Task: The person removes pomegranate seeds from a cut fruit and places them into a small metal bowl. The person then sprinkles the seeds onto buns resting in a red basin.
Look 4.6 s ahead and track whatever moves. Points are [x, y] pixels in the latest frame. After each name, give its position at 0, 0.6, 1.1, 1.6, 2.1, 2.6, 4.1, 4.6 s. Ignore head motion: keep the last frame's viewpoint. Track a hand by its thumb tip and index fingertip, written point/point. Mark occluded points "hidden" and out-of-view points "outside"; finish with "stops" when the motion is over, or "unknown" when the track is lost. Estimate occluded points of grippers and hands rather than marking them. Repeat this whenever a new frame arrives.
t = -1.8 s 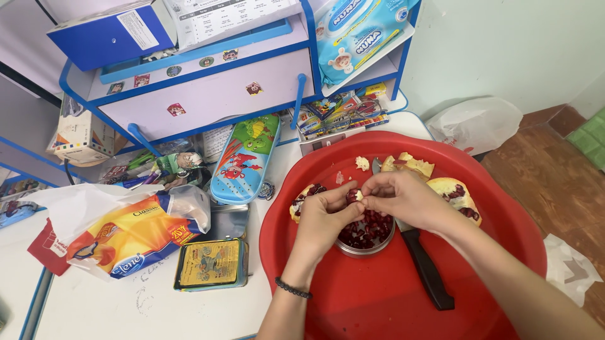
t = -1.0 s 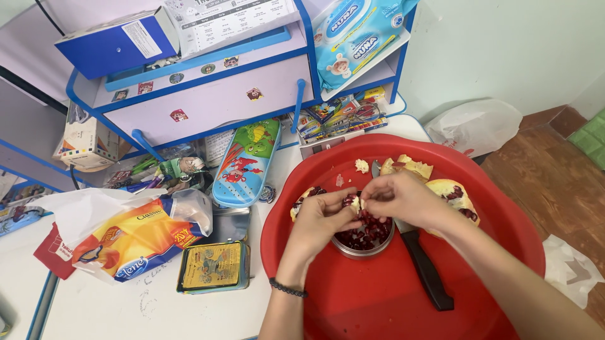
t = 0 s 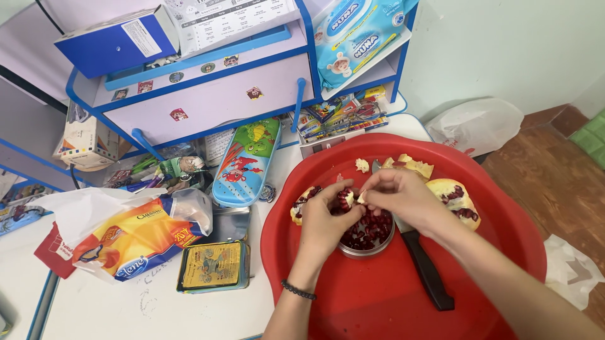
small pomegranate chunk: [346, 199] [354, 192] [352, 194] [355, 194] [356, 195] [355, 195] [371, 184] [360, 199]
left hand: [360, 209]/[351, 183] [357, 200]/[354, 177] [360, 201]/[354, 184] [362, 202]/[355, 188] [352, 195]/[353, 196] [350, 194]/[353, 195] [382, 193]/[364, 175] [363, 206]/[353, 191]
right hand: [367, 197]/[364, 196] [365, 190]/[357, 192] [362, 194]/[358, 194] [366, 193]/[362, 193] [367, 195]/[367, 195] [369, 194]/[367, 196] [382, 180]/[379, 184] [371, 194]/[369, 197]

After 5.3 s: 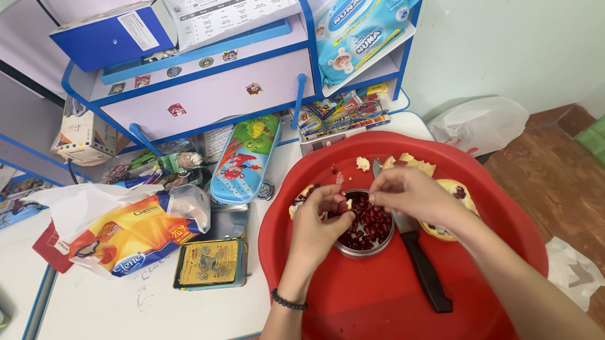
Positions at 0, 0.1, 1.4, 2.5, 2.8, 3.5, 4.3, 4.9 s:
small pomegranate chunk: [344, 205] [345, 206] [344, 203] [332, 198] [333, 198] [352, 204] [347, 199] [339, 193]
left hand: [350, 214]/[341, 190] [350, 216]/[346, 196] [351, 211]/[339, 190] [341, 203]/[334, 192] [341, 203]/[334, 193] [356, 212]/[345, 186] [355, 210]/[341, 191] [346, 202]/[335, 188]
right hand: [373, 200]/[374, 201] [370, 207]/[371, 208] [365, 191]/[368, 188] [365, 210]/[368, 211] [361, 212]/[362, 206] [369, 191]/[370, 202] [386, 170]/[393, 172] [376, 182]/[354, 186]

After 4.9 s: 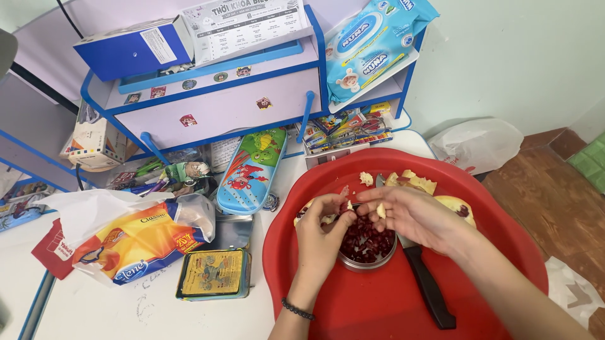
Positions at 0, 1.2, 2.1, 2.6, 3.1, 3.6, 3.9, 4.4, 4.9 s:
small pomegranate chunk: [346, 206] [354, 209] [352, 214] [356, 216] stops
left hand: [353, 215]/[342, 200] [353, 216]/[349, 207] [355, 219]/[349, 213] [356, 219]/[353, 216] [358, 221]/[355, 220] [352, 216]/[350, 216] [349, 216]/[348, 215] [348, 215]/[345, 218] [354, 223]/[356, 214]
right hand: [383, 195]/[361, 199] [364, 214]/[366, 207] [372, 212]/[375, 207] [389, 192]/[385, 183] [364, 217]/[362, 210] [403, 188]/[397, 184] [365, 223]/[359, 205] [361, 222]/[360, 213] [367, 221]/[370, 215]

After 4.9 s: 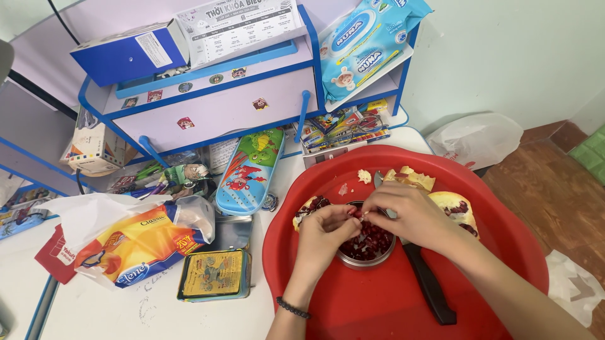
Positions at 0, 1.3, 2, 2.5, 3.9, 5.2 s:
right hand: [367, 218]/[370, 212] [402, 192]/[394, 185] [368, 214]/[363, 210] [370, 213]/[363, 208] [368, 206]/[365, 202] [368, 212]/[362, 203]

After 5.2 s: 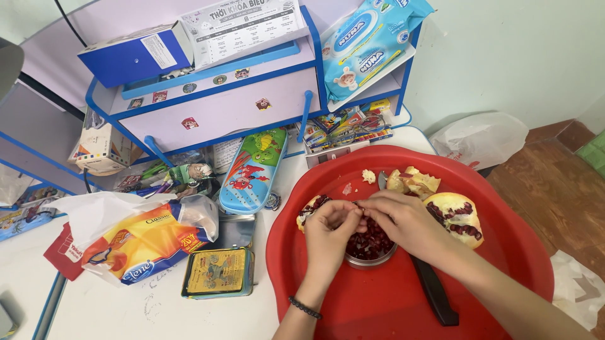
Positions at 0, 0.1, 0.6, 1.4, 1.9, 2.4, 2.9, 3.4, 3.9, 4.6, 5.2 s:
right hand: [369, 213]/[363, 203] [371, 208]/[365, 201] [366, 217]/[367, 207] [368, 211]/[365, 209] [370, 213]/[366, 204] [372, 211]/[370, 206] [381, 194]/[368, 202] [394, 183]/[399, 178] [397, 190]/[400, 185] [370, 212]/[365, 210] [370, 213]/[368, 210]

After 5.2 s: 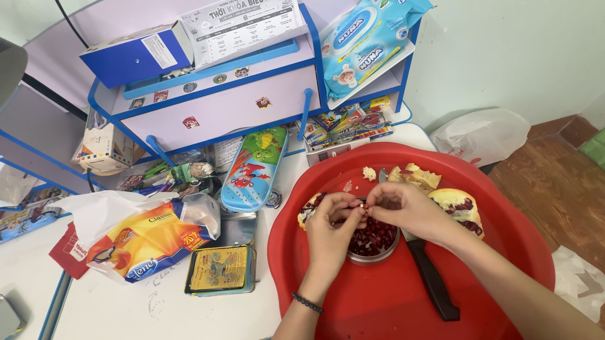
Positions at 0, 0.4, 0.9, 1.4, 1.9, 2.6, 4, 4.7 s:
left hand: [360, 209]/[355, 199] [363, 213]/[358, 204] [361, 210]/[354, 195] [359, 210]/[351, 192] [361, 213]/[357, 198] [358, 209]/[352, 192] [334, 200]/[329, 191] [334, 199]/[332, 192]
right hand: [371, 211]/[369, 208] [371, 207]/[370, 205] [395, 188]/[391, 182] [373, 208]/[367, 202] [370, 209]/[367, 208] [368, 210]/[362, 202] [362, 224]/[359, 218] [357, 237]/[349, 225]

